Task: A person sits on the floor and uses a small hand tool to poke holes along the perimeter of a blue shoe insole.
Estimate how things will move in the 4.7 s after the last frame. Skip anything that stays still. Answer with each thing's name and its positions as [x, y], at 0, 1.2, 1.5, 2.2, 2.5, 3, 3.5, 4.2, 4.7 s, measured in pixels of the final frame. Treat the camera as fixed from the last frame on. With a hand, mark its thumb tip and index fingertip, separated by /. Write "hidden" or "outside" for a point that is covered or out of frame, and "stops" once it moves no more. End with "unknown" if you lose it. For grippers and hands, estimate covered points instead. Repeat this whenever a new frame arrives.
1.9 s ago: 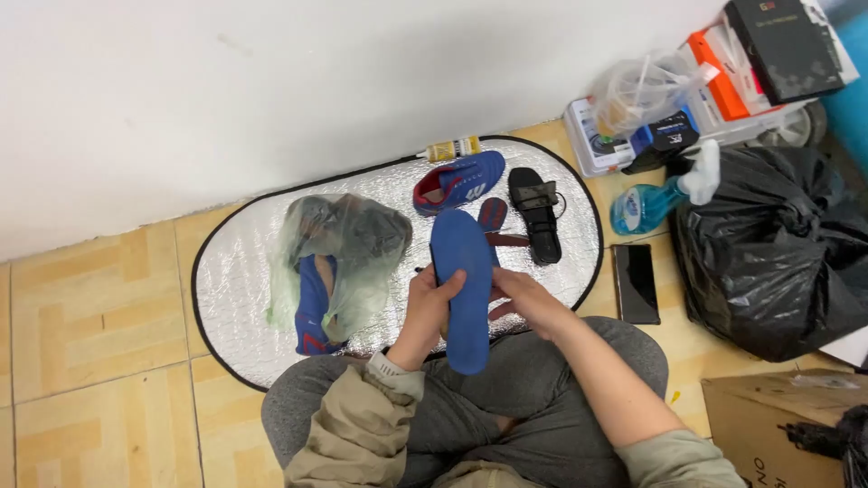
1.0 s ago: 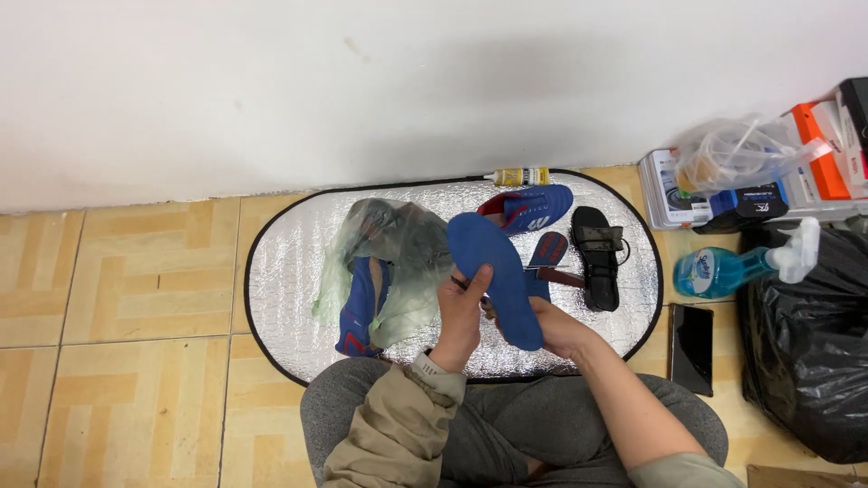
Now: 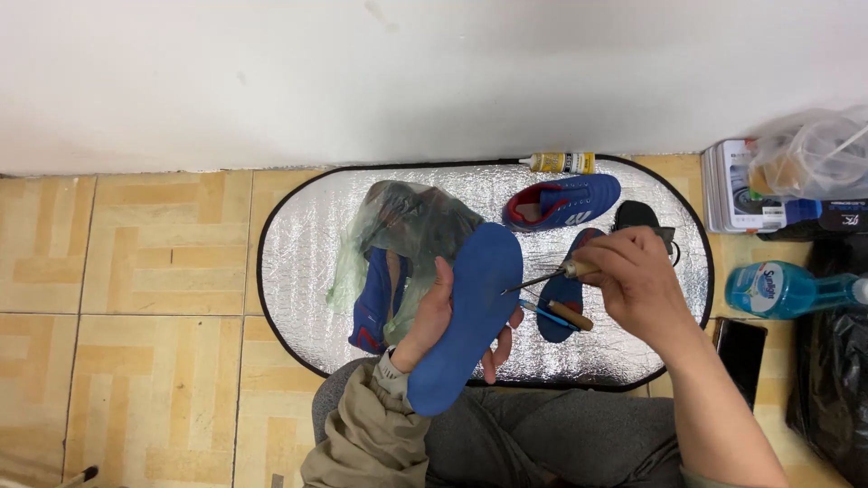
plain blue shoe insole: [471, 317] [472, 332] [474, 339] [469, 356] [489, 369] [510, 405] [565, 401] [518, 331] [496, 329]
awl with pale wooden handle: [562, 272] [560, 291] [574, 284] [572, 307] [577, 325] [606, 359] [617, 391] [535, 314] [505, 303]
left hand: [428, 247]/[518, 312] [475, 248]/[501, 348] [482, 258]/[503, 359] [474, 290]/[519, 344] [489, 297]/[538, 361] [516, 333]/[567, 385] [593, 394]/[598, 398] [543, 328]/[544, 320] [515, 319]/[514, 307]
right hand: [588, 260]/[570, 255] [584, 272]/[571, 291] [597, 266]/[589, 284] [582, 308]/[586, 305] [595, 328]/[587, 325] [623, 361]/[616, 360] [628, 366]/[613, 379] [713, 360]/[782, 353] [729, 352]/[793, 361]

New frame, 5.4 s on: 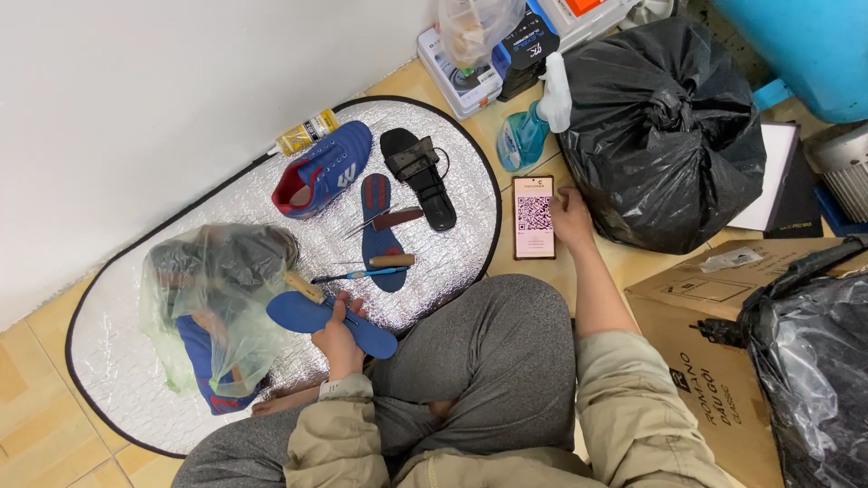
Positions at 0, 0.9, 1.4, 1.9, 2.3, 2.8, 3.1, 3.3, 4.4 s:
left hand: [336, 302]/[335, 297] [340, 304]/[344, 304] [340, 303]/[347, 303] [340, 301]/[347, 301] [344, 302]/[347, 302] [351, 301]/[355, 299] stops
right hand: [551, 199]/[559, 192] [527, 226]/[554, 201] [526, 223]/[555, 200] [531, 246]/[556, 205] [545, 237]/[564, 207] [542, 223]/[559, 206] [542, 253]/[563, 202] [539, 243]/[562, 194] [535, 209]/[548, 184]

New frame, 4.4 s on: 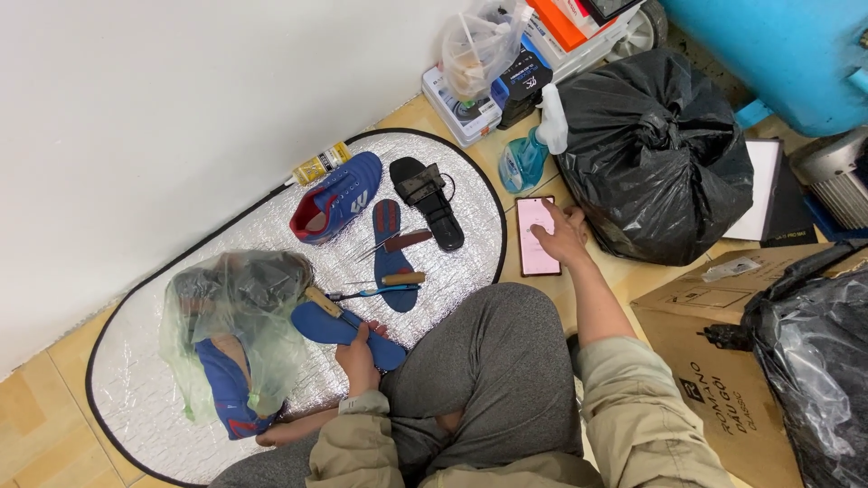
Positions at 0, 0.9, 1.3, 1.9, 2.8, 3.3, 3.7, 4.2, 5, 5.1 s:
right hand: [533, 227]/[544, 202] [558, 248]/[559, 231] [554, 241]/[554, 219] [552, 244]/[550, 221] [551, 243]/[547, 221] [552, 242]/[548, 222] [552, 240]/[551, 217] [557, 240]/[556, 217] [555, 243]/[555, 218] [545, 246]/[552, 221]

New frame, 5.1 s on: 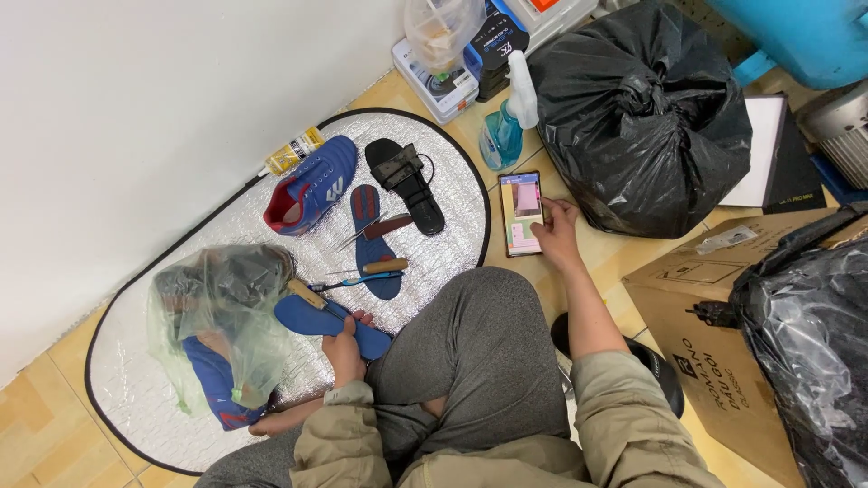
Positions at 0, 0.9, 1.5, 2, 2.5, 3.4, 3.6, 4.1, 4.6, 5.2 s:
plain blue shoe insole: [331, 325] [316, 330] [288, 401] [264, 448] [255, 465] outside outside outside [325, 327] [272, 342]
awl with pale wooden handle: [323, 305] [301, 298] [268, 395] [316, 349] [318, 361] [380, 439] [413, 474] [397, 442] [334, 259] [308, 278]
left hand: [347, 317]/[347, 314] [340, 322]/[333, 318] [326, 414]/[319, 394] [222, 451]/[287, 415] [209, 458]/[274, 369] outside outside outside [299, 303]/[321, 249] [200, 308]/[265, 294]
right hand: [532, 227]/[539, 201] [516, 184]/[566, 155] [275, 357]/[221, 381] [336, 354]/[303, 337] [339, 360]/[303, 331] [407, 417]/[366, 420] [443, 447]/[406, 463] [432, 416]/[392, 427] [362, 232]/[333, 246] [319, 278]/[313, 263]

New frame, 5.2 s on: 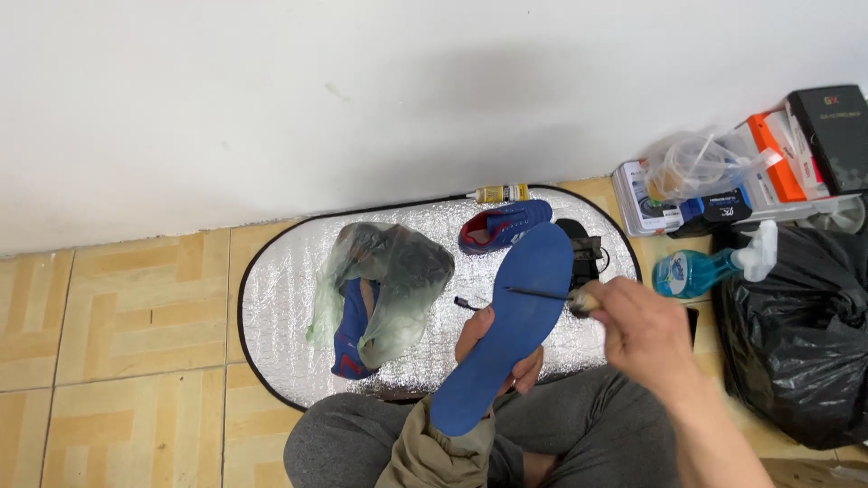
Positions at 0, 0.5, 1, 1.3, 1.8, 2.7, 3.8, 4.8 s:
plain blue shoe insole: [509, 325] [506, 337] [488, 317] [476, 322] [470, 330] [463, 338] [470, 329] [467, 340]
awl with pale wooden handle: [574, 298] [587, 299] [596, 278] [593, 270] [569, 278] [559, 279] [542, 296] [554, 304]
left hand: [478, 273]/[518, 289] [471, 310]/[519, 273] [467, 295]/[507, 323] [466, 291]/[535, 271] [451, 305]/[484, 334] [443, 308]/[514, 275] [450, 302]/[508, 275] [459, 313]/[517, 289]
right hand: [588, 304]/[582, 290] [624, 305]/[605, 283] [625, 284]/[609, 260] [620, 265]/[606, 257] [600, 260]/[583, 257] [587, 263]/[571, 258] [559, 294]/[551, 283] [568, 313]/[560, 292]

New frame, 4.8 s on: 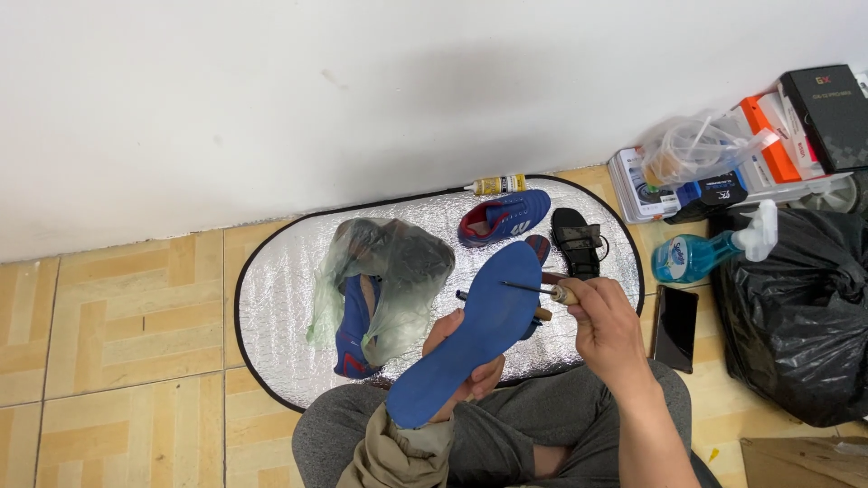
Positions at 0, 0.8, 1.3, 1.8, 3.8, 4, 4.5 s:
awl with pale wooden handle: [557, 294] [568, 299] [569, 307] [570, 304] [621, 285] [602, 298] [594, 287]
left hand: [464, 306]/[520, 281] [461, 305]/[516, 300] [459, 304]/[515, 284] [456, 299]/[513, 277] [448, 297]/[483, 310] [450, 296]/[485, 308] [449, 292]/[486, 303]
right hand: [572, 304]/[563, 282] [577, 316]/[576, 284] [577, 324]/[579, 293] [578, 322]/[581, 289] [625, 287]/[612, 288] [608, 299]/[595, 300] [607, 291]/[586, 292]

